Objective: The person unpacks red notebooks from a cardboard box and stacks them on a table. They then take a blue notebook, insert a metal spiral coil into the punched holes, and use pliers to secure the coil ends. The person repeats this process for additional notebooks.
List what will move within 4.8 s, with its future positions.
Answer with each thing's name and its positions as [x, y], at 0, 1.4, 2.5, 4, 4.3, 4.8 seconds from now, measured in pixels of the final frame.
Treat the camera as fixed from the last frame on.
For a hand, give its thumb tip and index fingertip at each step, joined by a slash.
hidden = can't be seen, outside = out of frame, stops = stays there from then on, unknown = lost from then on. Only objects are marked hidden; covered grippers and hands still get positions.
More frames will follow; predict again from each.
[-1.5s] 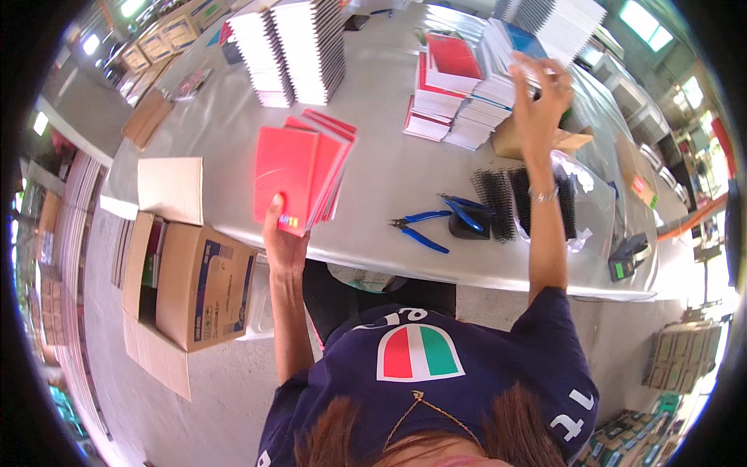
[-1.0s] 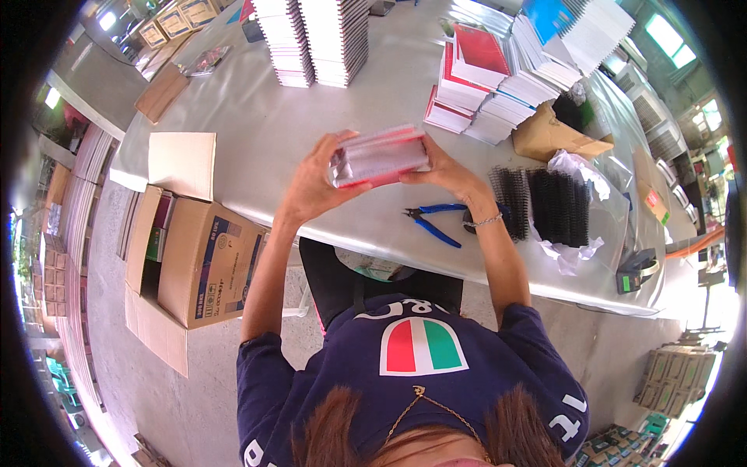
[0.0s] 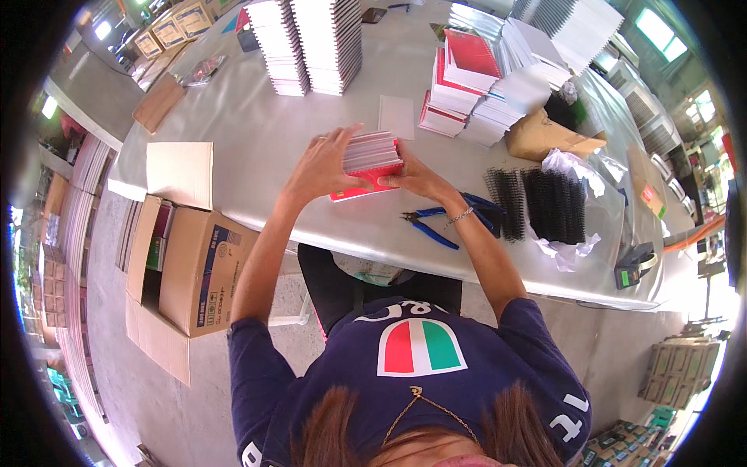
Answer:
stack of red notebooks: [368, 163] [469, 31] [473, 32] hidden hidden hidden
loose blue cover sheet: [396, 117] [396, 117] [383, 121] [397, 238] [378, 242] [397, 211]
blue notebook: [535, 44] [535, 44] [536, 45] [386, 221] [389, 254] [397, 205]
left hand: [370, 183]/[358, 130] [483, 13]/[456, 25] [384, 131]/[363, 109] [361, 221]/[384, 207] [352, 220]/[373, 220] [376, 217]/[376, 204]
right hand: [378, 185]/[384, 140] [514, 200]/[513, 182] [545, 51]/[550, 57] [434, 242]/[427, 243] [421, 242]/[413, 235] [415, 213]/[423, 189]

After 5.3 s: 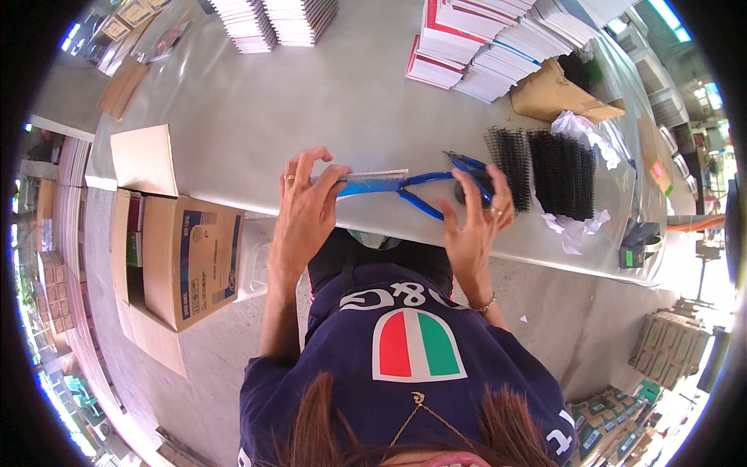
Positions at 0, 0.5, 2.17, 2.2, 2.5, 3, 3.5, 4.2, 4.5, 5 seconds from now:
blue notebook: [364, 182] [361, 195] [384, 185] [384, 184] [379, 187] [368, 186] [365, 183] stops
black spiral coil: hidden hidden hidden hidden [526, 176] [545, 180] [473, 185] [436, 183] [437, 179] [433, 186]
blue-handled pliers: [420, 190] [413, 153] [411, 129] stops
blue-handled pliers: [472, 168] [444, 134] [435, 107] stops
black curved rubber pad: [472, 190] [468, 145] [468, 117] stops
left hand: [336, 186]/[344, 175] [336, 199]/[347, 186] [418, 194]/[389, 176] [417, 193]/[388, 176] [410, 193]/[385, 180] [404, 192]/[378, 177] [406, 192]/[378, 179] [405, 192]/[379, 175] stops
right hand: [442, 204]/[457, 173] [439, 175]/[440, 163] [516, 199]/[525, 187] [515, 199]/[525, 186] [516, 198]/[526, 187] [555, 191]/[563, 182] [514, 173]/[514, 161] [421, 186]/[423, 174] [430, 183]/[425, 170] [421, 188]/[419, 178]

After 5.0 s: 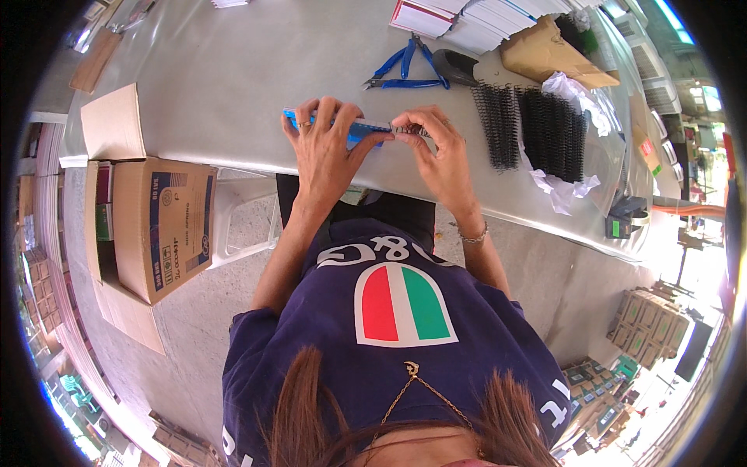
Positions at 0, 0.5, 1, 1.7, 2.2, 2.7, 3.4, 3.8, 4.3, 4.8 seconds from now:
blue notebook: [338, 128] [339, 129] [338, 128] [336, 121] [353, 135] [353, 131] [376, 135] [373, 137] stops
black spiral coil: [417, 132] [415, 141] [455, 144] [426, 147] [433, 192] [426, 170] [427, 163] [406, 150] [394, 145] [388, 142]
black curved rubber pad: [455, 67] [455, 67] [455, 67] [459, 62] [403, 138] [410, 139] [413, 136] [412, 134] [402, 130] [403, 120]
left hand: [385, 138]/[359, 119] [381, 134]/[358, 118] [376, 134]/[361, 116] [356, 132]/[321, 105] [370, 152]/[325, 91] [371, 146]/[321, 81] [364, 138]/[350, 96] [363, 139]/[353, 102] [361, 138]/[355, 105] [349, 138]/[343, 120]
right hand: [404, 135]/[401, 123] [395, 137]/[403, 114] [394, 133]/[396, 121] [464, 68]/[467, 55] [427, 148]/[423, 141] [442, 147]/[432, 141] [441, 149]/[435, 137] [428, 145]/[425, 135] [423, 149]/[420, 134] [422, 126]/[426, 120]

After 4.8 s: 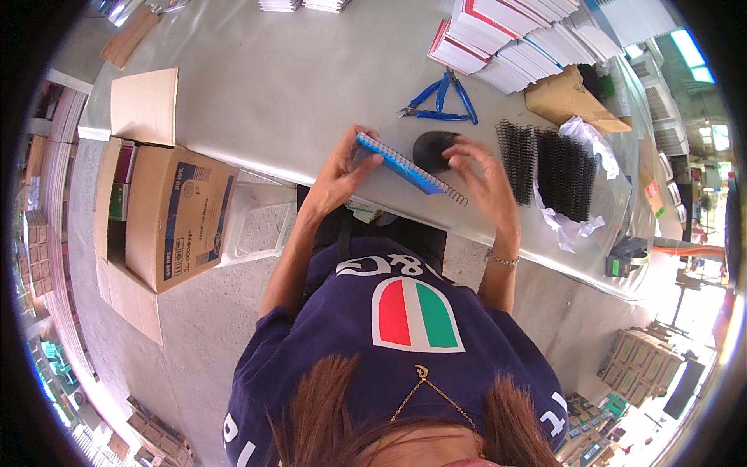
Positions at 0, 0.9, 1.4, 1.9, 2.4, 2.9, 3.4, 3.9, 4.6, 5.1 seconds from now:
blue notebook: [400, 165] [331, 129] [328, 136] [332, 134] [341, 133] [315, 127] [316, 127] [342, 107] [408, 128] [410, 126]
black spiral coil: [416, 169] [349, 121] [347, 127] [348, 127] [357, 125] [331, 115] [331, 113] [354, 90] [416, 120] [413, 116]
blue-handled pliers: [427, 106] [427, 106] [427, 106] [426, 104] [431, 109] [459, 120] [468, 118] [440, 153] [410, 161] [397, 162]
blue-handled pliers: [453, 89] [498, 116] [515, 122] [513, 113] stops
black curved rubber pad: [434, 151] [438, 148] [438, 148] [438, 148] [438, 148] [438, 148] [438, 148] [457, 122] [483, 110] [483, 110]
left hand: [380, 161]/[377, 142] [306, 134]/[298, 122] [305, 137]/[295, 126] [306, 141]/[299, 126] [316, 136]/[308, 124] [290, 136]/[282, 124] [290, 134]/[281, 123] [316, 118]/[304, 109] [379, 131]/[378, 119] [369, 135]/[377, 116]
right hand: [449, 157]/[452, 152] [514, 130]/[517, 109] [527, 130]/[530, 116] [447, 111]/[449, 96] [431, 124]/[441, 114] [450, 123]/[459, 108] [460, 124]/[472, 107] [432, 163]/[440, 137] [401, 173]/[422, 139] [388, 173]/[406, 138]

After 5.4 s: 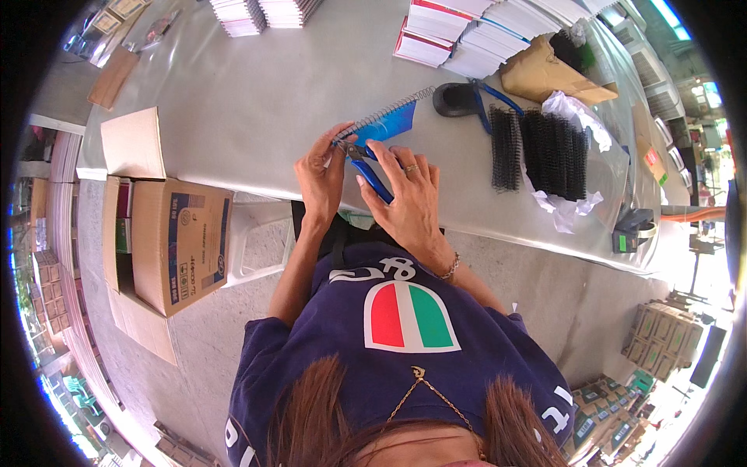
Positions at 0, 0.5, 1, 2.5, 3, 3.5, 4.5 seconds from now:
blue notebook: [381, 125] [381, 124] [381, 125] [254, 115] stops
black spiral coil: [383, 113] [383, 112] [383, 109] [236, 108] stops
blue-handled pliers: [369, 169] [366, 171] [368, 186] [458, 162] stops
left hand: [343, 144]/[347, 124] [343, 148]/[347, 124] [344, 150]/[347, 125] [123, 170]/[115, 182] [145, 209]/[133, 216] [151, 193]/[135, 196] [261, 130]/[246, 109]
right hand: [364, 181]/[376, 144] [363, 185]/[374, 146] [372, 173]/[358, 175] [441, 155]/[465, 121] [577, 422]/[555, 387] [563, 409]/[588, 388] [675, 179]/[665, 142]

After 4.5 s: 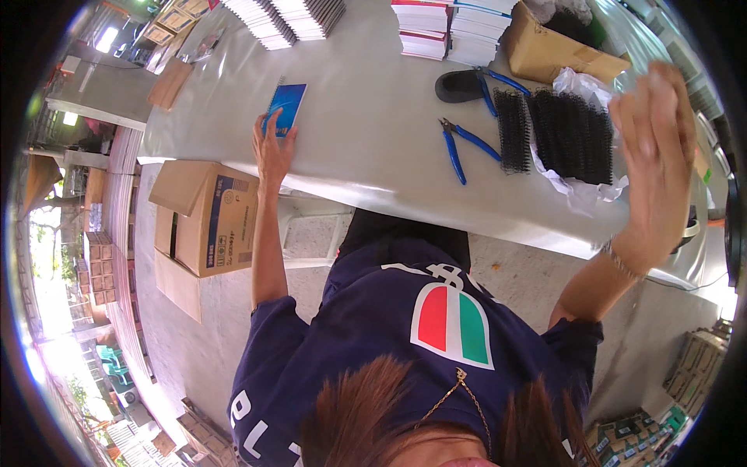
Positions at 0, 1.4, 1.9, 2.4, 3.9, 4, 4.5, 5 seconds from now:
blue notebook: hidden outside [382, 124] [367, 145] [371, 151] stops
left hand: [294, 126]/[281, 109] [318, 69]/[303, 41] [365, 122]/[372, 113] [359, 147]/[366, 140] [400, 156]/[375, 143] stops
right hand: [665, 94]/[641, 57] outside [535, 127]/[539, 110] [524, 157]/[537, 152] [521, 153]/[530, 136] [519, 152]/[526, 135] [520, 155]/[532, 133] [536, 149]/[545, 137]

